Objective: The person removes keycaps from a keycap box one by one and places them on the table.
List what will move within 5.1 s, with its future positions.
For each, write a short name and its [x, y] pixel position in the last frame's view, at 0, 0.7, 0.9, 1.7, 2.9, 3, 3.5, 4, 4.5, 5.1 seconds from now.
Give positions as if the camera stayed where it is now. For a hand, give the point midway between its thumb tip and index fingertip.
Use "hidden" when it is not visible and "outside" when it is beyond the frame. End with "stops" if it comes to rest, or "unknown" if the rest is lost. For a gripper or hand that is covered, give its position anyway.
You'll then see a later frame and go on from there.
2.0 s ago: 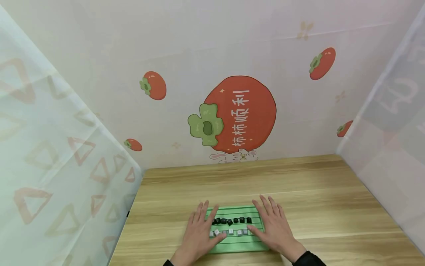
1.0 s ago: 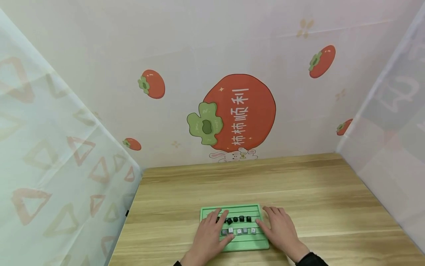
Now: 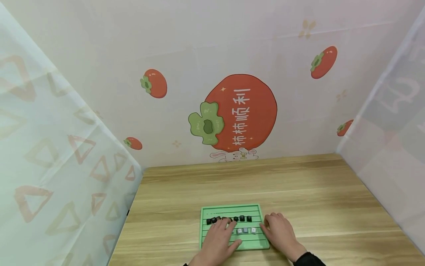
left hand: [236, 233] [237, 236] [238, 236] [241, 232] [251, 230] stops

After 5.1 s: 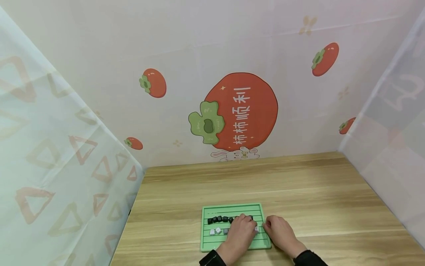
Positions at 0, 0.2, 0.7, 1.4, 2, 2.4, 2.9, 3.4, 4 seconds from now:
white keycap: [257, 229] [257, 230] [259, 237] [262, 247] [263, 251] [264, 253] stops
left hand: [254, 232] [255, 232] [257, 239] [260, 250] [261, 254] [262, 257] [261, 259] [260, 259] [260, 256]

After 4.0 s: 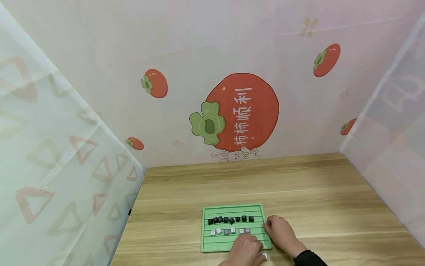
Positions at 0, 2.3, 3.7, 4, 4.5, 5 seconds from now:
left hand: [261, 257] [247, 233] stops

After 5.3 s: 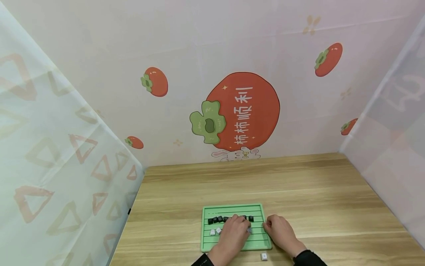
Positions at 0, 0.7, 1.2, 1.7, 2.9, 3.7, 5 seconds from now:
gray keycap: [250, 231] [252, 237] [254, 245] [255, 251] [257, 256] [258, 257] hidden
left hand: [248, 233] [250, 239] [251, 247] [253, 255] [255, 259] [255, 259] [255, 252]

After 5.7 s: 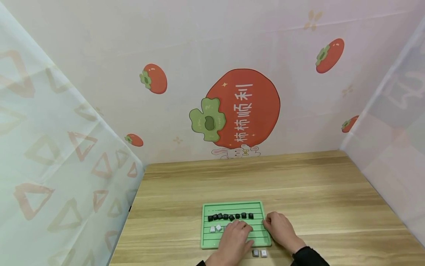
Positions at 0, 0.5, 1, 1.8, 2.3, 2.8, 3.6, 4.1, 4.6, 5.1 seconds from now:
white keycap: hidden hidden hidden [242, 229] [243, 229] [244, 228] [244, 227] [245, 228] [246, 232] [247, 238]
left hand: [251, 238] [247, 234] [242, 232] [240, 231] [241, 230] [241, 230] [241, 230] [243, 230] [244, 233] [246, 240]

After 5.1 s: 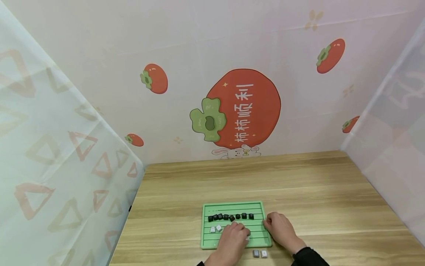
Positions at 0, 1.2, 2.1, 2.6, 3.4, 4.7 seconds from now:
white keycap: [248, 239] [248, 250] [250, 254] stops
left hand: [247, 240] [246, 254] [248, 257] [248, 258] [248, 257] [237, 231]

